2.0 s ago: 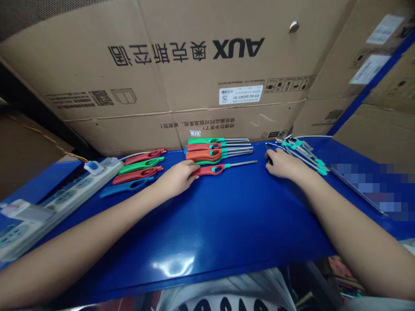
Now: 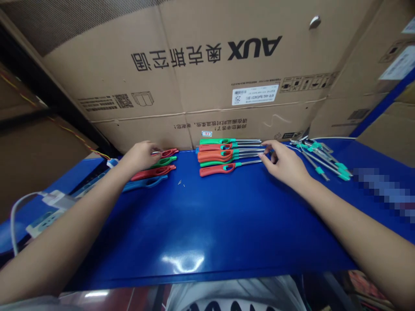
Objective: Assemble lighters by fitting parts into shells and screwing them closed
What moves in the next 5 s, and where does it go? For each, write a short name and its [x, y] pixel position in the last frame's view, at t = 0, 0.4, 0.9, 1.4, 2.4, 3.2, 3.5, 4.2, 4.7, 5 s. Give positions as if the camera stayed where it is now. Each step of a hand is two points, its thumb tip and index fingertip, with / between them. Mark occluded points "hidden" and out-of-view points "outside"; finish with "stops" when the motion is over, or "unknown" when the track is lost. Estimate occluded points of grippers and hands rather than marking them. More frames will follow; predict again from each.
red lighter shell cover half: [163, 153] [165, 153] [170, 128] [223, 192] [226, 196] [228, 191] [226, 190] [226, 188] [226, 186] [229, 183]
red lighter shell base half: [163, 155] [165, 154] [170, 130] [225, 196] [236, 174] [233, 212] [232, 207] [230, 205] [229, 202] [230, 201]
left hand: [161, 155]/[163, 154] [173, 154]/[170, 153] [173, 132]/[169, 134] [240, 205]/[237, 203] [212, 202]/[216, 180] [220, 202]/[218, 188] [219, 199]/[216, 189] [222, 216]/[224, 204] [218, 208]/[222, 200] [217, 208]/[220, 198]
right hand: [262, 156]/[261, 147] [261, 157]/[259, 147] [265, 154]/[262, 144] [249, 201]/[242, 194] [253, 170]/[255, 172] [246, 209]/[258, 209] [245, 204]/[254, 201] [244, 197]/[240, 194] [242, 198]/[242, 193] [253, 165]/[251, 164]

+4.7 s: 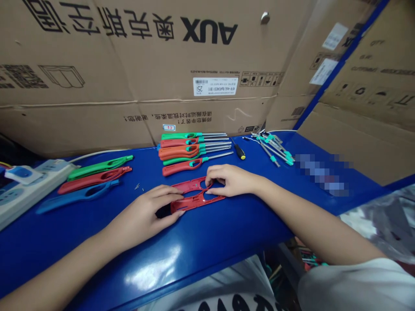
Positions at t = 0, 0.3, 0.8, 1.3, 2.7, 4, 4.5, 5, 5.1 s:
red lighter shell base half: [195, 201] [196, 200] [196, 199] [196, 199] [179, 203] stops
metal lighter nozzle tube with wires: hidden hidden hidden [272, 146] [200, 192] [195, 204] [194, 204] [194, 202] [195, 194]
right hand: [209, 195]/[209, 190] [218, 160]/[217, 159] [266, 150]/[268, 148] [265, 143]/[267, 144] [197, 199]/[202, 195] [196, 209]/[195, 212] [201, 205]/[187, 204] [202, 201]/[187, 201] [204, 196]/[190, 195]

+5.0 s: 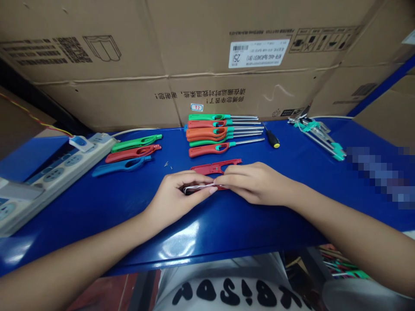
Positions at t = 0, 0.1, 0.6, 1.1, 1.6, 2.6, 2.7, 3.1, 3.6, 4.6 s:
red lighter shell base half: [211, 187] [211, 187] [221, 183] [219, 184] [220, 185] [225, 183] [226, 183] [233, 182] [237, 183] [234, 186]
metal lighter nozzle tube with wires: [222, 185] [223, 178] [244, 179] [246, 183] [248, 182] [249, 180] [249, 179] [250, 177] [250, 179] [250, 184]
left hand: [215, 189]/[215, 185] [214, 190]/[215, 179] [212, 190]/[216, 184] [210, 183]/[215, 179] [212, 184]/[218, 180] [223, 180]/[228, 173] [231, 186]/[235, 175] [241, 180]/[241, 178] [245, 182]/[245, 182] [246, 192]/[245, 188]
right hand: [230, 185]/[214, 183] [231, 181]/[217, 178] [245, 182]/[236, 181] [246, 185]/[239, 184] [248, 183]/[247, 182] [245, 181]/[242, 182] [245, 180]/[242, 181] [252, 188]/[247, 181] [252, 186]/[250, 183] [250, 189]/[251, 185]

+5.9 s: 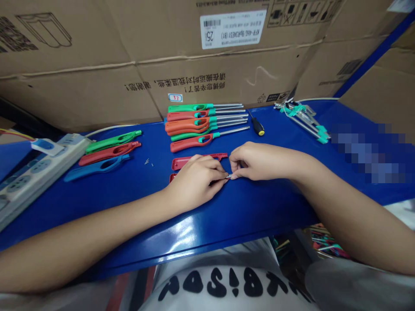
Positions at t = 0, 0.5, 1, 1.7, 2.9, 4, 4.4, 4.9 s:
left hand: [227, 181]/[230, 182] [194, 180]/[196, 176] [193, 185]/[195, 186] [191, 182]/[193, 183] [191, 180]/[191, 182] [195, 185]/[194, 183] [194, 189]/[198, 177] [196, 188]/[200, 184]
right hand: [234, 176]/[239, 176] [234, 176]/[238, 177] [225, 177]/[232, 173] [231, 176]/[216, 180] [225, 184]/[220, 180] [226, 185]/[221, 186] [217, 186]/[219, 182] [220, 185]/[218, 184]

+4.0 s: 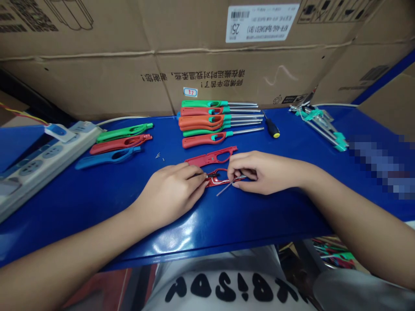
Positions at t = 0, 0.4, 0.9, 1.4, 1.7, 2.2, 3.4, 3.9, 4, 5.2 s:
left hand: [208, 183]/[206, 181] [206, 187]/[211, 175] [209, 186]/[211, 182] [206, 189]/[210, 179] [204, 189]/[217, 185] [203, 190]/[218, 184] [209, 193]/[220, 186] stops
right hand: [240, 186]/[234, 186] [231, 186]/[232, 182] [234, 185]/[231, 184] [233, 185]/[229, 183] [232, 184]/[228, 184] [232, 185]/[227, 184] [232, 187]/[228, 183] [233, 187]/[228, 185] stops

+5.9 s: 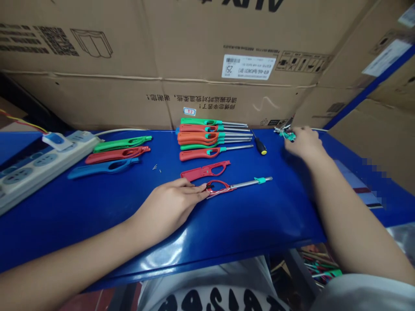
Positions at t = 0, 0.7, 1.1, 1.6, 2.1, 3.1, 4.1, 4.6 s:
red lighter shell base half: [208, 189] [206, 189] [205, 190] [206, 190] [205, 190] [205, 190] [199, 194] [197, 194]
small turquoise lighter trigger: [290, 136] [293, 135] [262, 133] [244, 163] [237, 166] [241, 162] [210, 190] [209, 190]
left hand: [201, 199]/[212, 196] [200, 198]/[208, 194] [198, 196]/[206, 184] [199, 198]/[207, 188] [199, 198]/[207, 188] [199, 199]/[208, 188] [200, 200]/[204, 190] [200, 202]/[204, 191]
right hand: [285, 140]/[286, 133] [290, 137]/[282, 133] [259, 138]/[258, 132] [247, 169]/[236, 157] [243, 164]/[243, 166] [239, 155]/[247, 160] [219, 192]/[218, 195] [218, 191]/[217, 196]

